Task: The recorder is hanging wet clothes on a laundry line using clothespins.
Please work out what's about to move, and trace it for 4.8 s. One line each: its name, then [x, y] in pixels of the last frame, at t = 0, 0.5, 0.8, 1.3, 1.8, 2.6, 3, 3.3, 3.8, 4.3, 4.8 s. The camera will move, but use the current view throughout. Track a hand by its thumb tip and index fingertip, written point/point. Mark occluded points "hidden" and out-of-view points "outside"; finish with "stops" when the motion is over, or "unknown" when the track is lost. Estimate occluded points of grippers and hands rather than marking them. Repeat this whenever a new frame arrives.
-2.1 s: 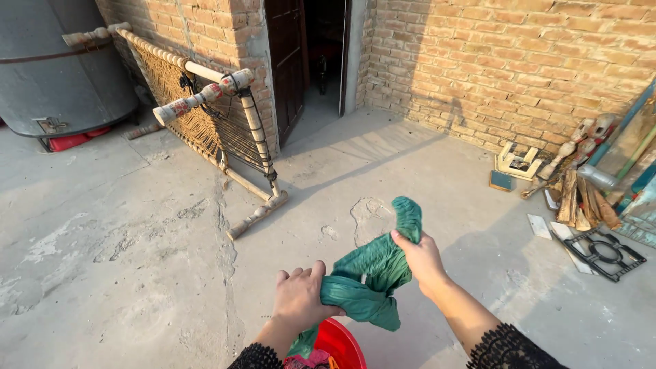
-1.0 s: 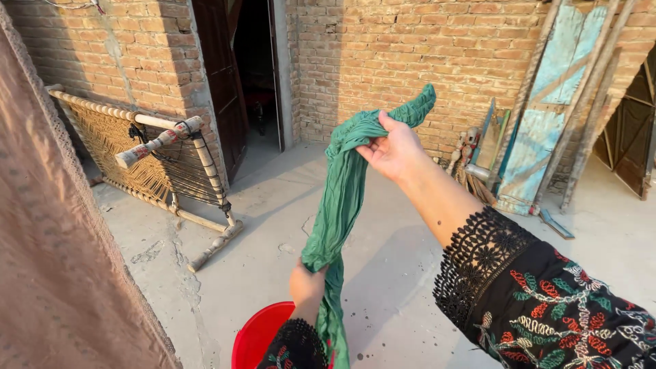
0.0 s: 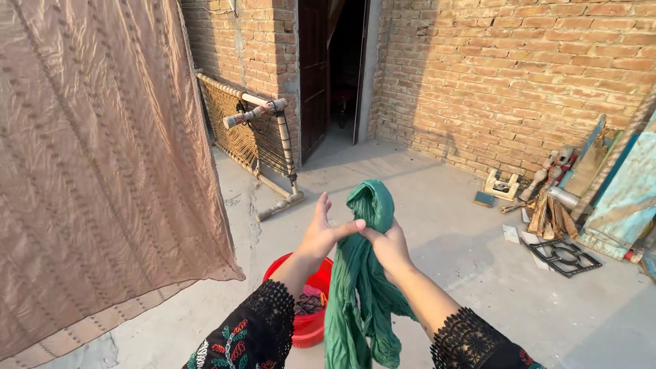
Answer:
green trousers: [361, 266] [323, 310] [311, 323] [309, 315] [316, 314] [331, 309] [325, 259] [317, 259] [315, 254] [336, 262] [331, 289]
left hand: [359, 223]/[336, 194] [346, 260]/[346, 271] [354, 290]/[352, 290] [351, 285]/[343, 277] [343, 266]/[342, 252] [331, 278]/[362, 273] [321, 272]/[325, 246] [314, 267]/[316, 237] [310, 261]/[307, 249] [344, 249]/[346, 249] [352, 240]/[346, 251]
right hand: [358, 229]/[364, 212] [349, 270]/[329, 237] [346, 286]/[328, 251] [348, 276]/[343, 264] [351, 266]/[339, 240] [351, 237]/[348, 234] [354, 277]/[357, 275] [324, 283]/[327, 284] [320, 268]/[324, 265] [318, 291]/[344, 257] [316, 288]/[315, 281]

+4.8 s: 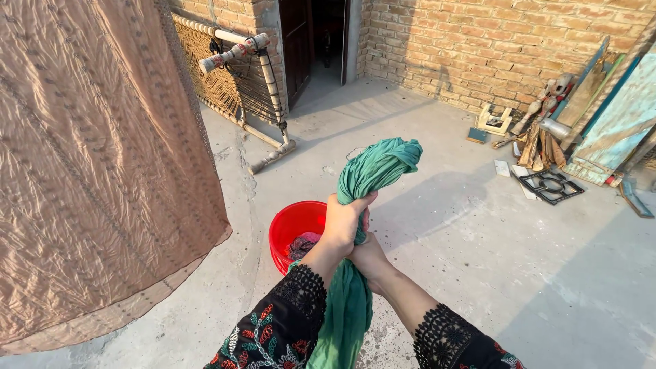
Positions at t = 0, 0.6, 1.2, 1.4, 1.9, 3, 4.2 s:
green trousers: [354, 246] [355, 261] [371, 259] [357, 257] [328, 226] [326, 178] [321, 200]
left hand: [374, 194]/[368, 206] [357, 192]/[357, 197] [394, 261]/[397, 253] [390, 256]/[387, 246] [361, 229]/[359, 226] [378, 195]/[374, 202] [400, 256]/[394, 264]
right hand: [336, 246]/[333, 239] [338, 246]/[337, 236] [349, 220]/[353, 216] [331, 224]/[339, 216] [333, 235]/[352, 192] [349, 247]/[349, 231] [353, 217]/[358, 210]

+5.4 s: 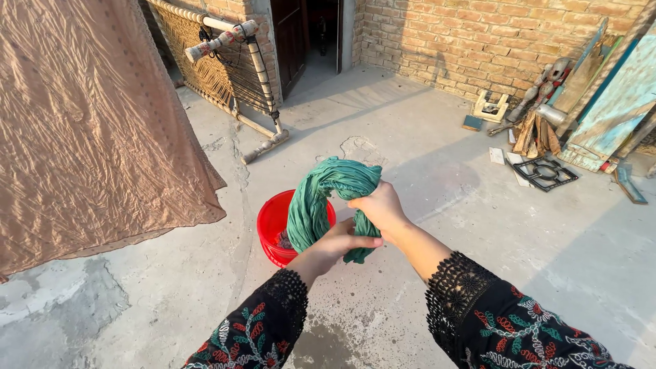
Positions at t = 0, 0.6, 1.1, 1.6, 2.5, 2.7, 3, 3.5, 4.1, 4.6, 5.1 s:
green trousers: [323, 184] [299, 210] [273, 240] [211, 314] [107, 327] [76, 356] [114, 319] [139, 290] [175, 267] [183, 274] [227, 273]
left hand: [374, 238]/[367, 232] [285, 192]/[280, 192] [242, 250]/[245, 248] [150, 309]/[152, 312] outside outside [8, 227]/[24, 224] [38, 299]/[16, 269] [105, 283]/[125, 282] [138, 239]/[159, 226] [52, 308]/[35, 336]
right hand: [351, 204]/[353, 191] [316, 227]/[324, 207] [277, 197]/[280, 195] [227, 219]/[251, 204] [223, 211]/[218, 205] [255, 197]/[262, 185] [121, 298]/[134, 261] [198, 195]/[192, 179] [105, 176]/[108, 189] [194, 231]/[195, 231] [340, 153]/[343, 154]

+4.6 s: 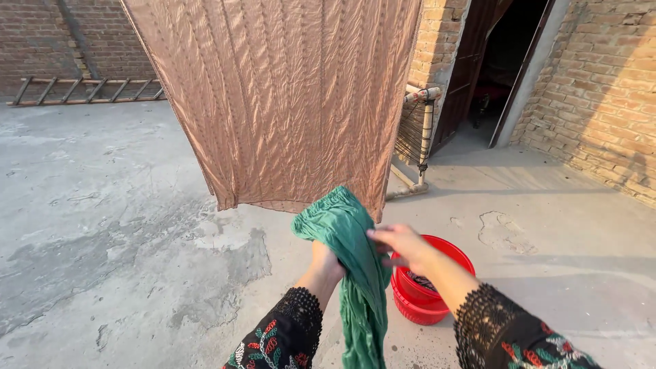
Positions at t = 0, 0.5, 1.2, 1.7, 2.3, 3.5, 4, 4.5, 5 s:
green trousers: [354, 256] [372, 276] [370, 272] [363, 271] [352, 286] [240, 220] [206, 201] [182, 167] [155, 146]
left hand: [337, 216]/[351, 214] [274, 238]/[252, 252] [249, 222]/[249, 222] [250, 224]/[247, 224] [221, 213]/[223, 213] [92, 215]/[102, 214] [58, 199]/[68, 200] [116, 219]/[98, 208] [165, 156]/[162, 154]
right hand: [373, 228]/[370, 229] [505, 218]/[507, 220] [481, 212]/[481, 212] [480, 219]/[479, 220] [466, 200]/[463, 201] [334, 128]/[332, 130] [281, 102]/[279, 105] [184, 75]/[182, 73] [116, 61]/[115, 59]

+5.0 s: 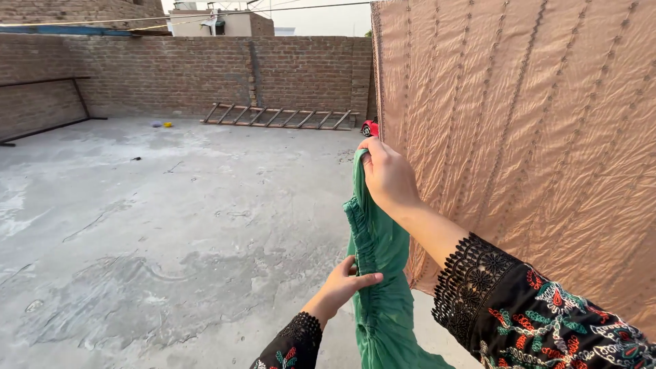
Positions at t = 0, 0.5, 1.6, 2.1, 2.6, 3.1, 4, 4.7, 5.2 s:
green trousers: [381, 272] [336, 224] [320, 162] [339, 112] [335, 76] [335, 44] [353, 103] [358, 105] [348, 108]
left hand: [381, 278]/[364, 259] [306, 201]/[302, 199] [287, 119]/[279, 111] [263, 76]/[272, 69] [260, 43]/[265, 32] [266, 9]/outside [302, 67]/[303, 68] [298, 70]/[301, 73] [290, 67]/[293, 70]
right hand: [367, 152]/[366, 148] [386, 130]/[386, 126] [415, 118]/[422, 111] [408, 92]/[404, 44] [437, 28]/outside outside [387, 64]/[399, 66] [488, 13]/outside [449, 40]/[455, 43]

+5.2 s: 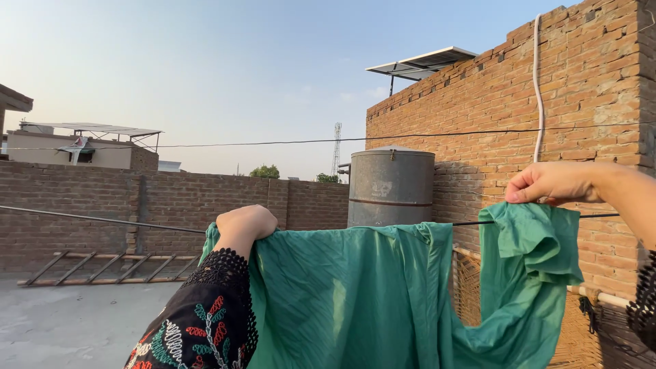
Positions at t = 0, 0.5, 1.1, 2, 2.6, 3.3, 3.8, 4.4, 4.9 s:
green trousers: [374, 292] [357, 286] [352, 271] [362, 270] [360, 266] [387, 264] [392, 268] [392, 271] [403, 276]
left hand: [264, 222]/[263, 224] [255, 179]/[247, 180] [218, 161]/[215, 177] [229, 163]/[228, 182] [246, 187]/[250, 186] [270, 159]/[268, 172] [281, 192]/[237, 188] [265, 225]/[262, 230] [291, 185]/[278, 200]
right hand: [515, 200]/[519, 204] [485, 187]/[489, 188] [473, 210]/[463, 218] [488, 204]/[485, 205] [468, 216]/[467, 222] [496, 188]/[491, 199] [478, 191]/[487, 201] [475, 205]/[476, 210] [485, 208]/[484, 212]

